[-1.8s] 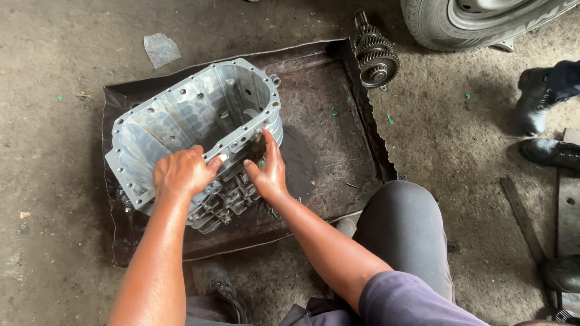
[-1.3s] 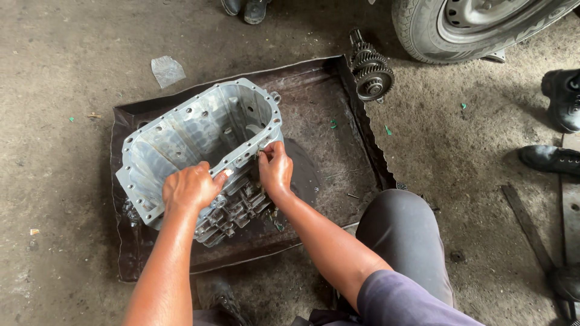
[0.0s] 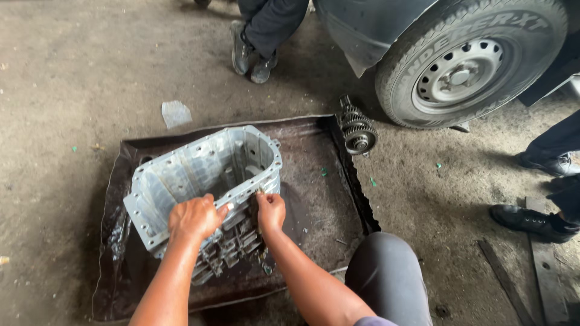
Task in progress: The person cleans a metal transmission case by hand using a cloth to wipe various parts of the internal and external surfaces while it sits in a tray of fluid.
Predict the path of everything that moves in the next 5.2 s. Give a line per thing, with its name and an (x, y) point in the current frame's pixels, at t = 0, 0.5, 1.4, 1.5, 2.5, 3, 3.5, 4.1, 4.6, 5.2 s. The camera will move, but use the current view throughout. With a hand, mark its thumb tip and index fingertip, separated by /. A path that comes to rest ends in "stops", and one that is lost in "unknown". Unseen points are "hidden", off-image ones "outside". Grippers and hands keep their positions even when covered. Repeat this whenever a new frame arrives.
silver metal transmission case: (207, 199) (208, 200) (197, 194) (198, 197) (233, 190) (247, 187) (207, 198) (216, 197) stops
dirty greenish cleaning cloth: (261, 196) (261, 201) (249, 206) (249, 207) hidden hidden (266, 213) (277, 189) (274, 193) (264, 202)
left hand: (229, 205)/(208, 208) (230, 208)/(209, 212) (211, 210)/(189, 211) (209, 212)/(187, 213) unknown
right hand: (259, 194)/(264, 201) (258, 197)/(262, 194) (254, 212)/(246, 191) (255, 212)/(247, 192) (255, 223)/(251, 206) (248, 212)/(246, 204) (274, 188)/(276, 184) (263, 209)/(272, 185) (256, 210)/(272, 183) (260, 215)/(268, 186)

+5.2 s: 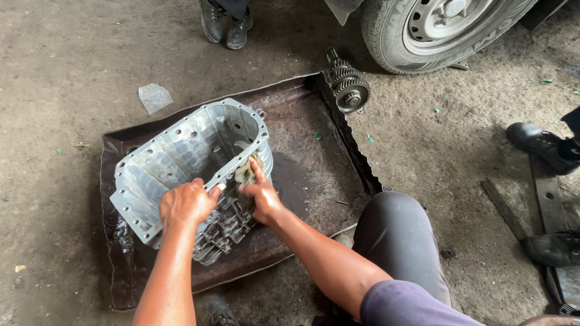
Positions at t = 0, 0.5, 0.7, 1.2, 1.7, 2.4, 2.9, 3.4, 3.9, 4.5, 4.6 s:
dirty greenish cleaning cloth: (247, 174) (253, 189) (258, 180) (254, 181) (252, 187) (274, 207) (278, 228) (289, 222) (290, 219) (256, 156) (252, 159)
left hand: (220, 188)/(200, 195) (218, 189)/(199, 194) (219, 189)/(200, 195) (219, 188)/(199, 194) (218, 188)/(198, 193) (218, 180)/(198, 191) (176, 161)/(197, 173) (183, 163)/(195, 172) (204, 169)/(199, 176) (222, 188)/(195, 196) (221, 188)/(195, 196)
right hand: (244, 188)/(250, 157) (242, 183)/(249, 153) (249, 190)/(260, 155) (248, 186)/(260, 153) (244, 197)/(249, 162) (272, 218)/(273, 215) (294, 237)/(292, 227) (284, 238)/(281, 230) (289, 226)/(296, 224) (254, 157)/(265, 151) (252, 156)/(259, 148)

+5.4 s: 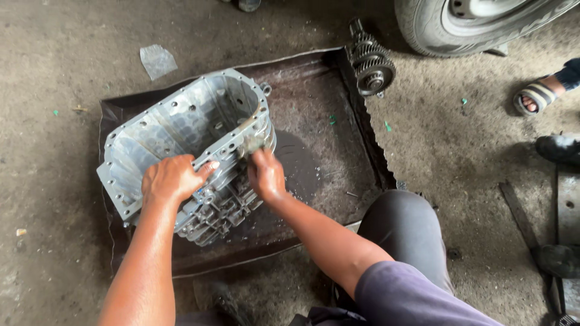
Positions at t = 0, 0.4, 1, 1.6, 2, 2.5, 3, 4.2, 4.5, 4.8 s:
silver metal transmission case: (190, 156) (186, 154) (187, 156) (192, 155) (190, 154) (188, 148) (191, 140) (195, 155) (194, 150) (197, 143)
dirty greenish cleaning cloth: (254, 146) (254, 126) (270, 128) (252, 157) (267, 142) (275, 124) (267, 135) (270, 134) (271, 142) (266, 126)
left hand: (217, 164)/(191, 168) (218, 164)/(191, 170) (218, 167)/(190, 174) (218, 166)/(192, 171) (220, 167)/(193, 173) (219, 166)/(190, 172) (215, 161)/(190, 159) (253, 172)/(231, 152) (255, 153)/(233, 152) (251, 135)/(223, 132)
right hand: (251, 165)/(252, 157) (253, 136)/(258, 128) (272, 136)/(275, 119) (261, 164)/(260, 149) (266, 145)/(269, 143) (272, 114)/(272, 105) (266, 125)/(265, 118) (271, 136)/(273, 128) (271, 144)/(277, 139) (267, 128)/(271, 125)

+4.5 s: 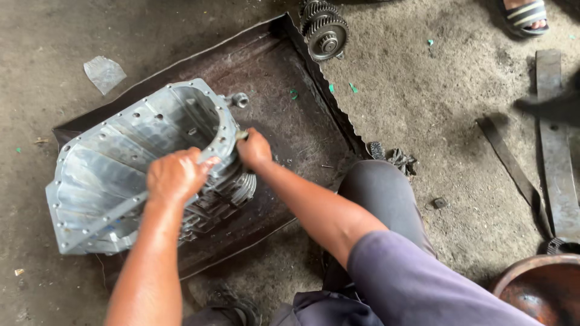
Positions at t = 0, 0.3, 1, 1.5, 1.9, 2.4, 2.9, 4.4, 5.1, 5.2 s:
silver metal transmission case: (152, 169) (156, 159) (152, 153) (143, 154) (145, 153) (138, 154) (142, 153) (145, 152) (148, 163) (145, 160)
dirty greenish cleaning cloth: (241, 137) (229, 120) (236, 117) (221, 93) (242, 105) (242, 102) (226, 95) (241, 111) (256, 114) (233, 95)
left hand: (217, 160)/(196, 162) (209, 140)/(179, 142) (215, 144)/(188, 147) (216, 149)/(190, 149) (219, 155)/(194, 154) (222, 158)/(197, 159) (219, 157)/(194, 158) (216, 154)/(192, 156) (232, 167)/(209, 170) (225, 160)/(203, 164)
right hand: (241, 139)/(246, 131) (230, 124)/(235, 119) (237, 124)/(240, 121) (231, 102)/(229, 100) (237, 102)/(233, 101) (240, 105)/(232, 97) (237, 105)/(236, 99) (235, 106)/(235, 101) (250, 116)/(243, 109) (244, 106)/(239, 102)

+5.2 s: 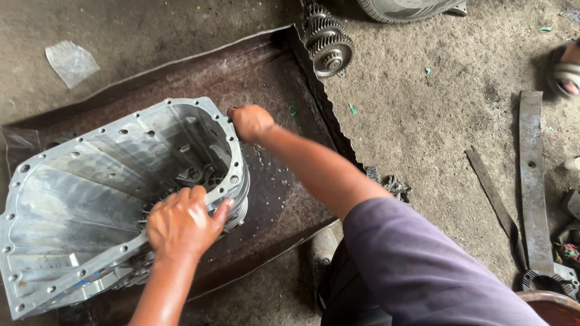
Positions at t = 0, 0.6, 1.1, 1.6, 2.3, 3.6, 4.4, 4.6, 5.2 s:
silver metal transmission case: (124, 204) (120, 200) (128, 200) (125, 199) (115, 185) (119, 183) (106, 191) (107, 188) (109, 186)
dirty greenish cleaning cloth: (235, 118) (255, 190) (267, 215) (229, 109) (261, 173) (272, 194) (272, 194) (274, 191) (270, 187)
left hand: (230, 203)/(199, 205) (215, 195)/(183, 196) (214, 192)/(182, 192) (217, 191)/(184, 192) (206, 179)/(169, 181) (178, 156)/(137, 157) stops
right hand: (239, 125)/(233, 119) (263, 187)/(263, 176) (272, 194)/(272, 196) (235, 110)/(233, 101) (265, 154)/(260, 160) (244, 111)/(227, 100) (245, 134)/(245, 121) (273, 191)/(264, 175) (271, 195)/(275, 183)

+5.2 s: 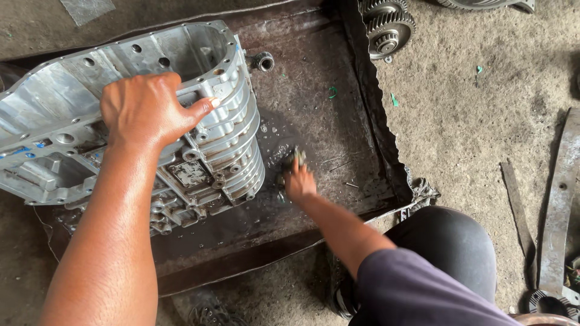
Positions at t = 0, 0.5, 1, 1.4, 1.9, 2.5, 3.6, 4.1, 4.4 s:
silver metal transmission case: (138, 129) (130, 135) (118, 124) (126, 121) (135, 151) (135, 145) (155, 141) (139, 150) (127, 156)
dirty greenish cleaning cloth: (290, 166) (282, 118) (254, 66) (271, 56) (276, 63) (285, 84) (294, 174) (270, 163) (268, 143)
left hand: (215, 109)/(170, 103) (217, 110)/(175, 104) (220, 115)/(172, 116) (244, 134)/(204, 134) (256, 178)/(228, 165) (163, 210)/(124, 209) (153, 158)/(105, 169) (148, 150)/(106, 159) (145, 152)/(105, 162)
right hand: (287, 176)/(291, 165) (292, 115)/(290, 111) (257, 65)/(255, 55) (265, 69)/(262, 71) (274, 83)/(266, 69) (288, 86)/(278, 90) (293, 189)/(290, 182) (263, 160)/(273, 152) (266, 139)/(271, 132)

